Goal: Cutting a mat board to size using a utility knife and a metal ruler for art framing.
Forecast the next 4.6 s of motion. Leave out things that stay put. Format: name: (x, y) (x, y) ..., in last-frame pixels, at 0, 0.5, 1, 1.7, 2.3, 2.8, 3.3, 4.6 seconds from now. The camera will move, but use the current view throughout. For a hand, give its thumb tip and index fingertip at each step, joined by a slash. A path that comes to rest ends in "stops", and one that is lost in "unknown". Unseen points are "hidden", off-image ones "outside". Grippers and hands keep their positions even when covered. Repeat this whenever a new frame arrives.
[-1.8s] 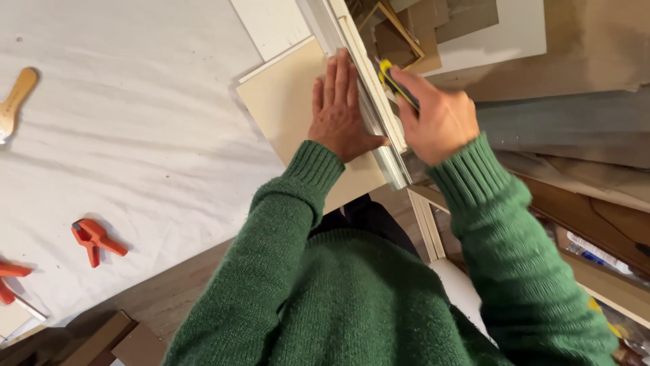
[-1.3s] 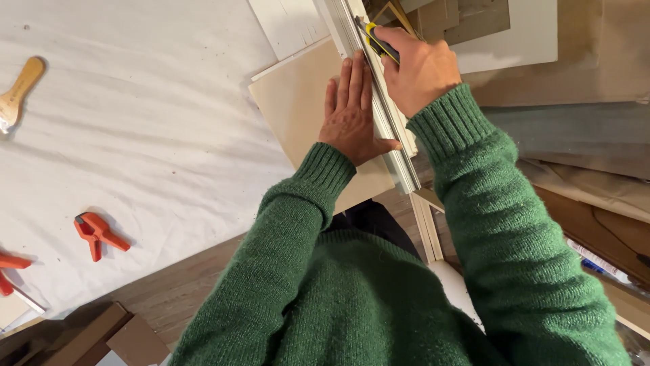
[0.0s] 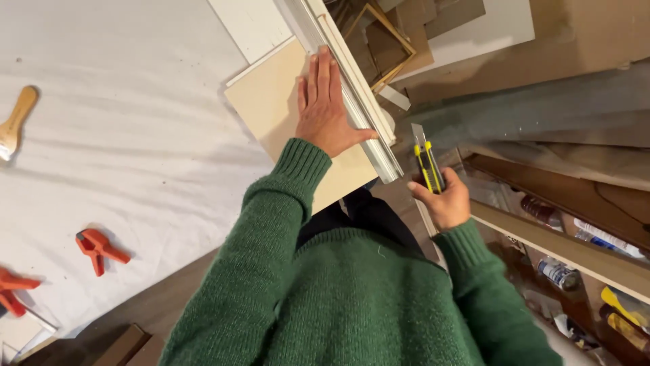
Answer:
yellow and black utility knife: (427, 163) (425, 155) (422, 167) (442, 128) (438, 64) (436, 49) (428, 49) (232, 149)
metal ruler: (348, 97) (351, 110) (341, 111) (151, 155) stops
beige folded sheet: (289, 117) (289, 117) (289, 117) (337, 123) (345, 123) (347, 108) (336, 107) (336, 113)
thin white board strip: hidden hidden hidden hidden hidden (403, 80) (391, 71) (391, 78)
left hand: (376, 139)/(328, 60) (374, 137)/(330, 62) (360, 127)/(355, 110) (186, 196)/(164, 193) (290, 158)/(286, 154) (299, 143)/(288, 139) (294, 142)/(278, 135) (246, 158)/(222, 146)
right hand: (412, 185)/(424, 180) (404, 172)/(416, 168) (400, 195)/(411, 183) (416, 155)/(424, 149) (412, 92)/(422, 92) (412, 83)/(421, 77) (405, 84)/(417, 78) (403, 65)/(394, 71)

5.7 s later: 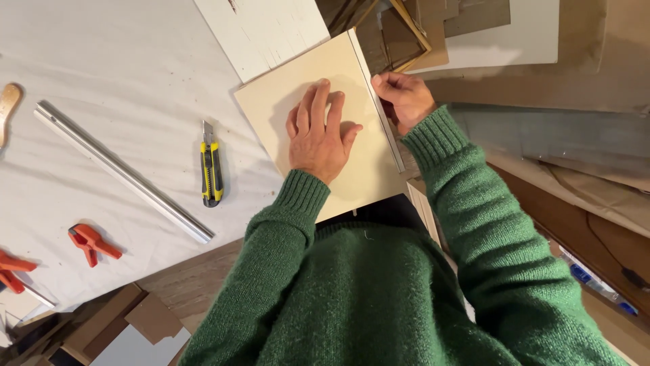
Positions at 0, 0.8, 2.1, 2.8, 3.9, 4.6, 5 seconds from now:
yellow and black utility knife: (210, 168) (210, 168) (294, 140) (386, 145) (375, 122) (386, 152) (391, 160)
beige folded sheet: (320, 124) (320, 123) (285, 118) (305, 131) (310, 132) (309, 127) (314, 127)
thin white board strip: (377, 100) (376, 102) (343, 89) (349, 109) (355, 98) (359, 100) (361, 101)
left hand: (359, 128)/(338, 95) (356, 125)/(337, 94) (302, 159)/(283, 141) (366, 75)/(338, 70) (360, 72)/(343, 66) stops
right hand: (375, 77)/(371, 87) (406, 156)/(397, 164) (376, 161)/(363, 156) (383, 158)/(393, 124) (374, 137)/(372, 104) (384, 165)/(388, 144) (409, 170)/(396, 150)

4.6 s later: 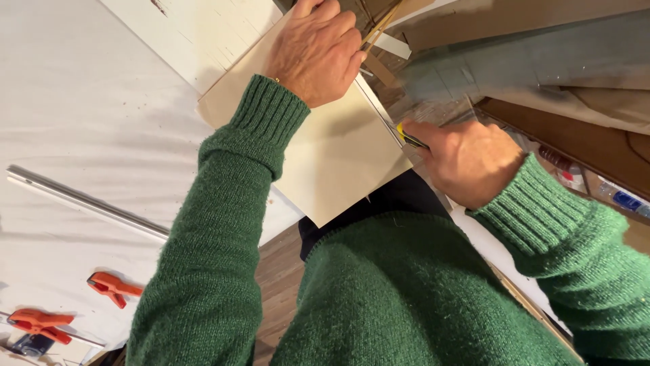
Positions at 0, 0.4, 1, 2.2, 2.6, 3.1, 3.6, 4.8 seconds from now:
yellow and black utility knife: (412, 139) (421, 148) (415, 146) (424, 82) (374, 71) (407, 165) (310, 213) (342, 265)
metal ruler: (91, 204) (91, 204) (91, 204) (91, 204) (91, 204) (172, 204) (156, 246) (189, 255)
beige folded sheet: (320, 132) (324, 130) (323, 131) (317, 135) (282, 120) (331, 145) (259, 203) (284, 206)
thin white board strip: (366, 88) (369, 88) (370, 89) (363, 86) (344, 73) (403, 131) (318, 218) (323, 229)
left hand: (361, 55)/(340, 53) (363, 54)/(341, 55) (367, 56)/(348, 53) (363, 55)/(345, 17) (205, 190)/(195, 175) (257, 227)/(240, 216) (198, 256)/(169, 252) (302, 227)/(301, 221)
right hand: (412, 153)/(410, 127) (442, 152)/(422, 133) (444, 166)/(426, 141) (400, 115)/(407, 97) (365, 108)/(384, 98) (392, 173)/(395, 164) (303, 222)/(308, 217) (372, 256)/(349, 242)

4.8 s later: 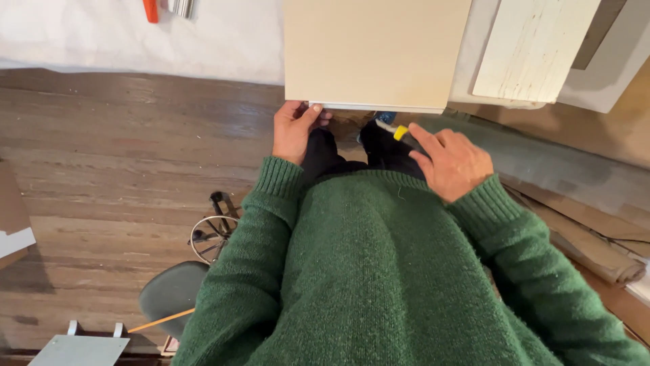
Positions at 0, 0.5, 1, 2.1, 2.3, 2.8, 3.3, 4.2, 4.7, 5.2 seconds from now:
yellow and black utility knife: (408, 137) (402, 123) (399, 118) (391, 99) (363, 88) (347, 69) (359, 65) (371, 60) (443, 82) (506, 140)
beige folded sheet: (373, 49) (374, 48) (370, 48) (377, 30) (382, 22) (383, 9) (397, 1) (396, 1) (389, 9) (363, 17)
thin white board strip: (376, 107) (372, 104) (370, 103) (348, 86) (335, 72) (358, 54) (368, 51) (363, 48) (359, 62) (321, 105)
left hand: (317, 106)/(318, 100) (320, 100)/(321, 96) (319, 101)/(321, 99) (329, 75)/(335, 70) (327, 50)/(329, 46) (362, 29)/(363, 30) (366, 22)/(363, 27) (359, 16)/(357, 30) (344, 23)/(342, 26) (328, 70)/(320, 72)
right hand: (414, 156)/(413, 126) (412, 138)/(409, 108) (410, 133)/(411, 105) (442, 123)/(410, 94) (401, 108)/(392, 81) (375, 76)/(365, 56) (382, 66)/(379, 53) (405, 67)/(396, 50) (468, 73)/(477, 72) (538, 142)/(535, 121)

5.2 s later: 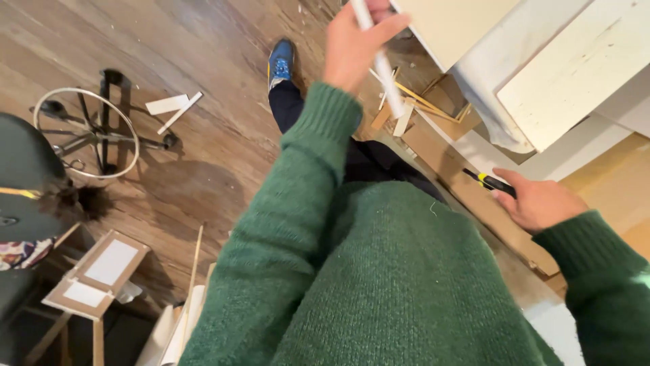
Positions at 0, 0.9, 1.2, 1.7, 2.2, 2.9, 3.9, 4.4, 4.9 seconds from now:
yellow and black utility knife: (492, 183) (559, 48) (530, 97) (493, 60) outside stops
beige folded sheet: (452, 22) (452, 22) (452, 22) (452, 22) (452, 22) outside hidden hidden hidden
left hand: (401, 21)/(385, 17) (166, 105)/(172, 110) outside (167, 38)/(176, 46) outside outside outside outside outside
right hand: (502, 194)/(502, 176) (550, 74)/(539, 74) (525, 114)/(509, 115) (469, 81)/(486, 78) (407, 15)/(407, 5) outside (325, 27)/(311, 18) outside outside

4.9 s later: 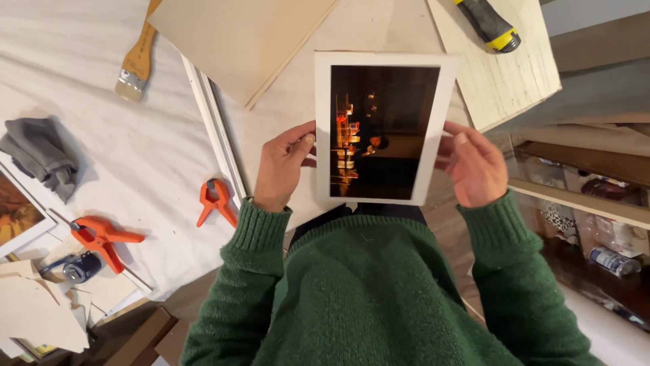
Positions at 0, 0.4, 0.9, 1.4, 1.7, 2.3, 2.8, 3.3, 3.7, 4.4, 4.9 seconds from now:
yellow and black utility knife: (487, 22) (487, 22) (487, 22) (450, 19) (367, 35) (367, 35) (367, 35) (283, 115) (294, 122) stops
beige folded sheet: (244, 39) (244, 39) (244, 39) (244, 39) (244, 39) (244, 39) (244, 39) (233, 39) (214, 28) (385, 151) (527, 150)
dark photo print with white border: (381, 130) (380, 137) (384, 137) (384, 137) (384, 137) (414, 129) (408, 112) stops
left hand: (310, 138)/(318, 124) (352, 98)/(351, 94) (298, 116)/(292, 104) (296, 200)/(294, 192) (321, 198)/(319, 187) (345, 180)/(343, 168) (263, 157)/(251, 146) (192, 75)/(185, 79) (206, 83)/(199, 66) (290, 158)/(293, 148) (363, 155)/(360, 143)
right hand: (461, 137)/(445, 124) (410, 186)/(404, 178) (459, 159)/(455, 151) (462, 47)/(467, 22) (398, 69)/(400, 41) (479, 108)/(480, 96) (409, 96)/(413, 73) (313, 101)/(298, 99) (295, 74)/(291, 80) (428, 176)/(420, 168) (494, 173)/(493, 172)

